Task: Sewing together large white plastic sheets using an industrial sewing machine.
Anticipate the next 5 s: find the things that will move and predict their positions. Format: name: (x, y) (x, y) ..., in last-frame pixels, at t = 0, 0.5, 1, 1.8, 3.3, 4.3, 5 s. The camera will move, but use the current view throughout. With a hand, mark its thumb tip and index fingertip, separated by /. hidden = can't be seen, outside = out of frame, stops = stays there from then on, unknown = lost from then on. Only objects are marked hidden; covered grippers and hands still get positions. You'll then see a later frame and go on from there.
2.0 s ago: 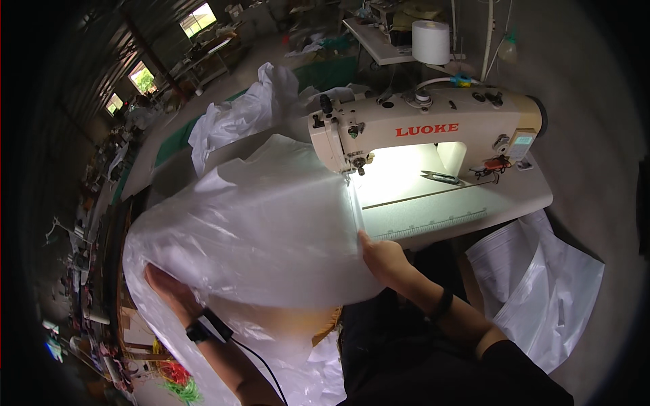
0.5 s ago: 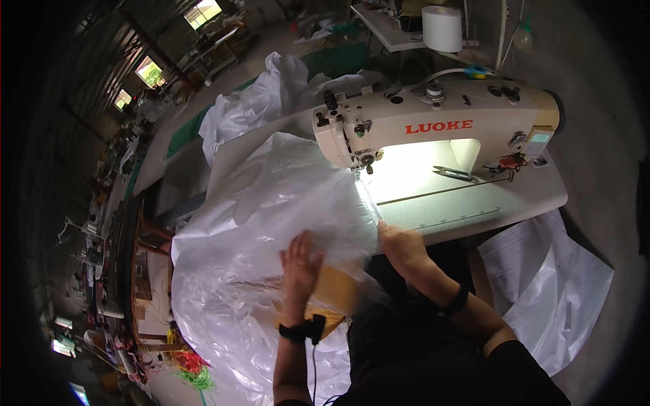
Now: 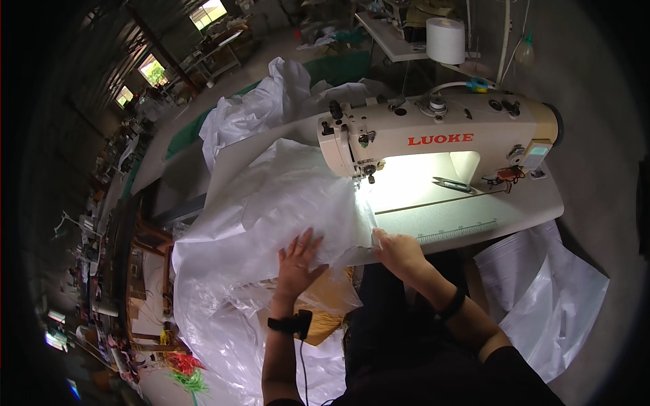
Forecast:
left hand: (325, 267)/(321, 237) (357, 282)/(355, 257) (352, 262)/(350, 250) (352, 247)/(345, 226) (365, 230)/(364, 224) (379, 227)/(377, 222) (381, 244)/(379, 237)
right hand: (380, 249)/(379, 232) (392, 233)/(394, 229) (385, 249)/(379, 243) (367, 226)/(369, 221) (383, 232)/(390, 227) (391, 229)/(392, 228) (386, 236)/(387, 235)

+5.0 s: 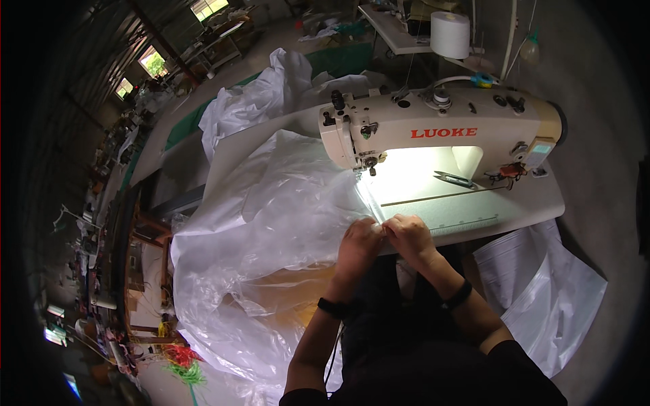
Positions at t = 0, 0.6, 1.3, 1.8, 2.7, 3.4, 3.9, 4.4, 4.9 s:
large white plastic sheet with clear liner: (259, 244) (259, 241) (256, 241) (253, 235) stops
left hand: (381, 238)/(379, 230) (356, 232)/(365, 225) (363, 226)/(360, 209) (345, 211)/(351, 205) (352, 202)/(357, 197) (358, 193)/(353, 187) (358, 185)/(349, 181) (350, 187)/(349, 185) (351, 182)/(351, 177)
right hand: (386, 230)/(387, 228) (377, 235)/(373, 231) (373, 211)/(375, 210) (363, 214)/(364, 213) (370, 196)/(370, 193) (366, 189)/(376, 191) (372, 194)/(371, 189) stops

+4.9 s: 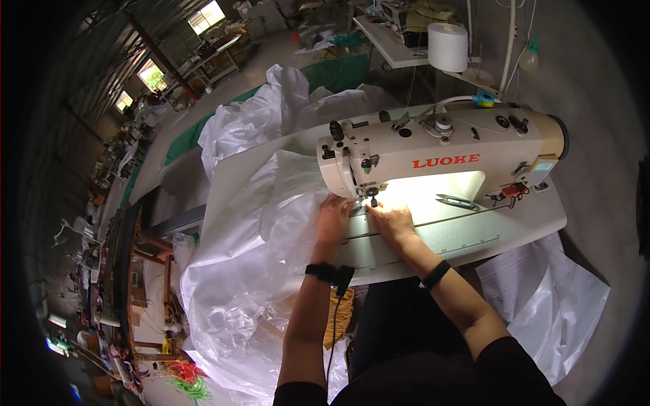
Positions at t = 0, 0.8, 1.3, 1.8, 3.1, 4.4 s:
large white plastic sheet with clear liner: (254, 262) (253, 285) (261, 288) (287, 292) (306, 297) (299, 296)
left hand: (352, 206)/(352, 201) (228, 297)/(221, 297) (224, 320)/(226, 313) (243, 307)/(236, 300) (320, 215)/(310, 196) (346, 208)/(344, 203)
right hand: (378, 215)/(371, 207) (292, 301)/(286, 296) (303, 312)/(297, 306) (363, 343)/(356, 335) (390, 344)/(385, 337) (562, 121)/(562, 121)

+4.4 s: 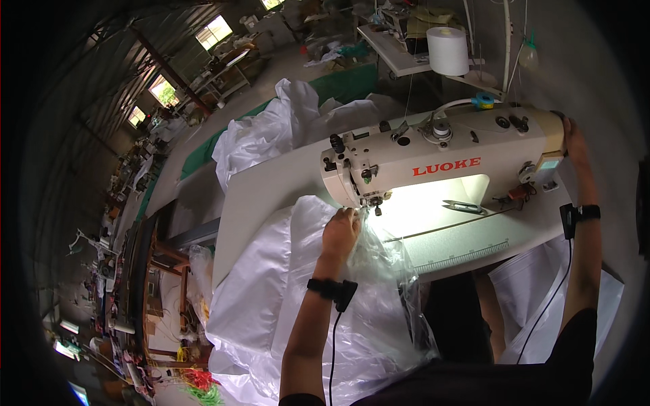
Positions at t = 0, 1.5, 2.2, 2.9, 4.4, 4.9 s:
left hand: (355, 218)/(353, 213) (343, 315)/(345, 307) (389, 351)/(393, 346) (355, 285)/(346, 261) (252, 291)/(247, 285) (414, 361)/(412, 359)
right hand: (566, 116)/(566, 115) (412, 342)/(406, 339) (415, 325)/(414, 320) (400, 318)/(393, 296) (415, 355)/(411, 345) (413, 344)/(415, 317)

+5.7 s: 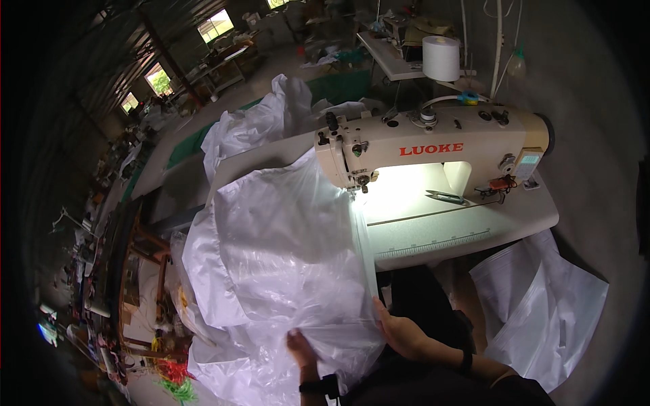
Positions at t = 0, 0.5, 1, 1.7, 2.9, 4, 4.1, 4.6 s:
large white plastic sheet with clear liner: (282, 272) (282, 263) (274, 262) (270, 268) (289, 266) (272, 251) (272, 250) (280, 259)
left hand: (301, 332)/(299, 332) (255, 309)/(257, 314) (293, 318)/(272, 307) (272, 349)/(267, 349) (268, 362)/(260, 357) (225, 259)/(220, 265) stops
right hand: (378, 328)/(376, 300) (366, 281)/(365, 254) (357, 290)/(352, 275) (326, 328)/(328, 327) (390, 304)/(394, 279) (366, 246)/(366, 235) (367, 248)/(368, 236) (354, 290)/(362, 277)

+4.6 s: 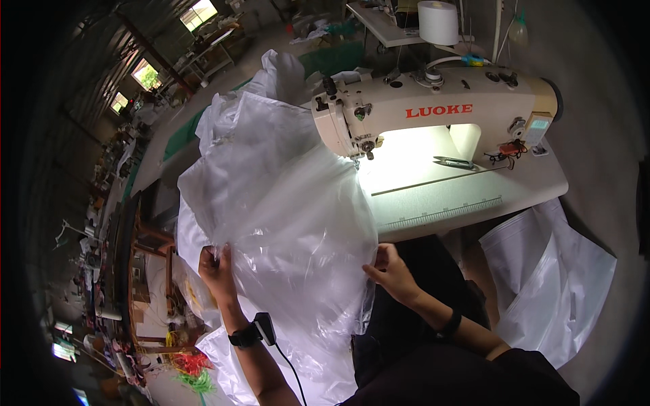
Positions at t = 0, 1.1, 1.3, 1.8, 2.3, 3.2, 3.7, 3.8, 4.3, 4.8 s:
large white plastic sheet with clear liner: (284, 239) (286, 241) (286, 241) (275, 239) (263, 224) (249, 241) (245, 242) (243, 245) (242, 313) (232, 310)
metal thread snips: (454, 163) (454, 163) (454, 163) (454, 163) (454, 163) (430, 187) (349, 185) (371, 177) (412, 189) (412, 189)
left hand: (225, 247)/(224, 251) (221, 237)/(215, 247) (218, 231)/(212, 241) (224, 190)/(216, 199) (344, 184)/(343, 177) (314, 196)/(315, 178) (310, 236)/(314, 222) (307, 238)/(309, 222) (305, 307)/(309, 304) (316, 344)/(316, 337)
right hand: (364, 265)/(372, 251) (393, 254)/(387, 232) (392, 260)/(384, 239) (371, 222)/(366, 203) (347, 214)/(345, 198) (428, 193)/(430, 183) (359, 194)/(361, 188) (371, 180)/(372, 183) (259, 282)/(263, 280) (179, 149)/(175, 157)

